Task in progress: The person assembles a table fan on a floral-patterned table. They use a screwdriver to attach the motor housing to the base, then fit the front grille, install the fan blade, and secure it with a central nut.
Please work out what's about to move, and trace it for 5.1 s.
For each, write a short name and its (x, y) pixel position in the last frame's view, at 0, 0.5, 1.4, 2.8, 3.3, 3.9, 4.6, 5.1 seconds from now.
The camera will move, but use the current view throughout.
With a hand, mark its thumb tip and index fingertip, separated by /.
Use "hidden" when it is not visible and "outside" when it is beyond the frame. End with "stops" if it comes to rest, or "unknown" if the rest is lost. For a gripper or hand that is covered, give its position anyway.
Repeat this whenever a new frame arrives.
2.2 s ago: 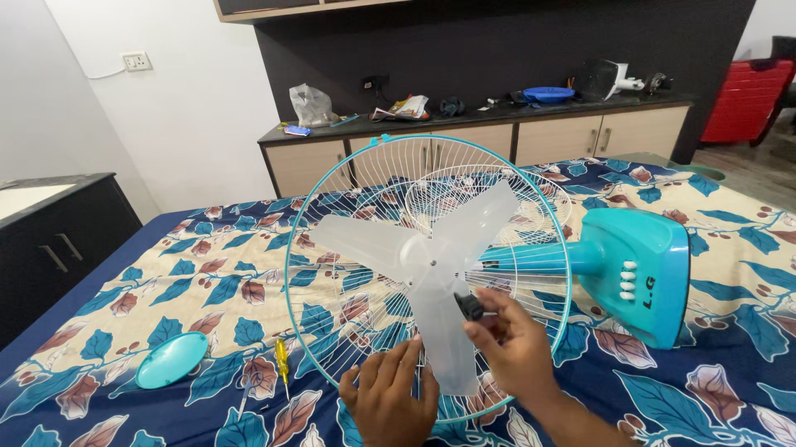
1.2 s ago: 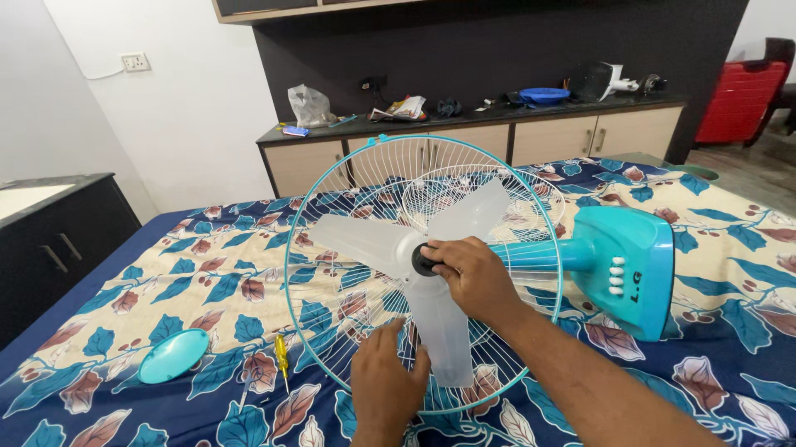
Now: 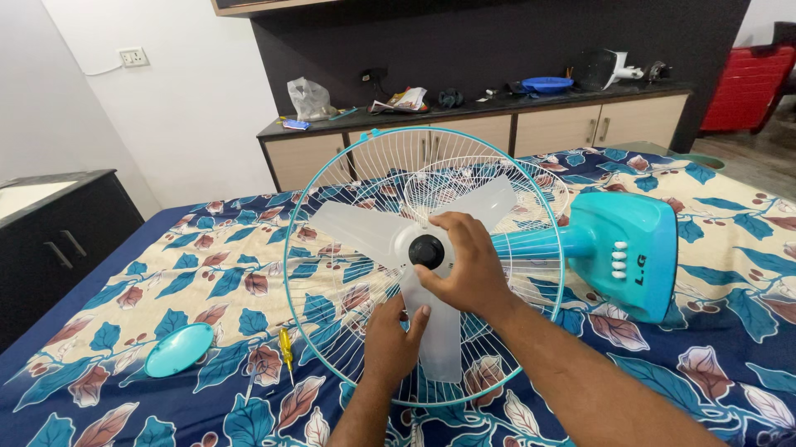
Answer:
left hand: (428, 309)/(418, 306) (428, 310)/(417, 306) (427, 312)/(419, 305) (426, 367)/(414, 339) (420, 362)/(405, 333) (407, 275)/(408, 272) stops
right hand: (418, 270)/(432, 226) (419, 275)/(434, 242) (422, 270)/(427, 234) (427, 268)/(424, 242) (423, 271)/(417, 241) (418, 270)/(419, 243) (423, 265)/(417, 241) (436, 264)/(408, 251)

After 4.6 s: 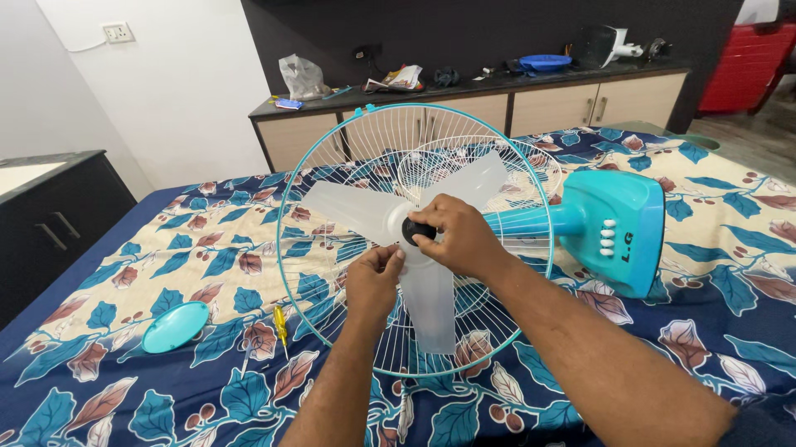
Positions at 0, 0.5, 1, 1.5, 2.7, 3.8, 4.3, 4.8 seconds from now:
left hand: (402, 251)/(404, 250) (401, 251)/(403, 251) (403, 251)/(405, 250) (402, 252)/(405, 252) (416, 268)/(398, 221) (411, 273)/(368, 250) (414, 282)/(396, 261) (423, 283)/(406, 268)
right hand: (416, 239)/(410, 216) (429, 239)/(401, 226) (418, 245)/(407, 213) (420, 246)/(429, 204) (433, 265)/(440, 206) (423, 252)/(438, 218) (419, 240)/(413, 220) (405, 240)/(433, 227)

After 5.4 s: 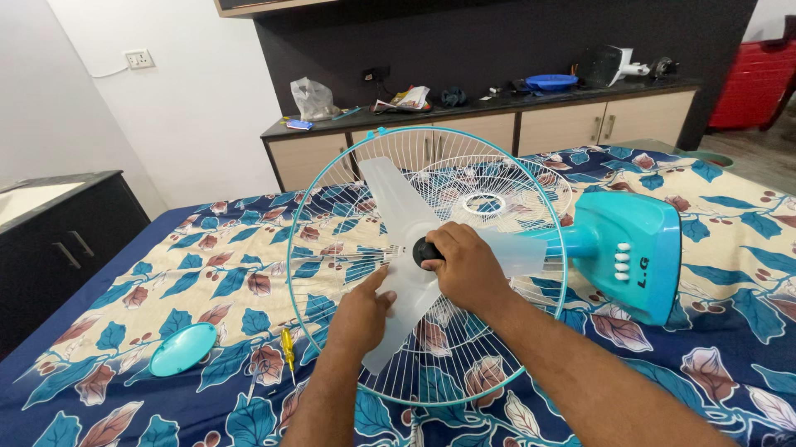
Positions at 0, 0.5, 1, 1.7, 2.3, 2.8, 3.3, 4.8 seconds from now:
left hand: (390, 296)/(385, 269) (457, 334)/(388, 281) (469, 340)/(396, 292) (389, 346)/(371, 260) (318, 354)/(317, 345) (333, 351)/(324, 352) (331, 352)/(324, 355) (370, 380)/(366, 380)
right hand: (423, 265)/(428, 242) (414, 267)/(436, 239) (414, 252)/(446, 256) (415, 260)/(445, 255) (575, 266)/(578, 268) (558, 281)/(555, 281) (558, 287)/(559, 283) (398, 393)/(395, 389)

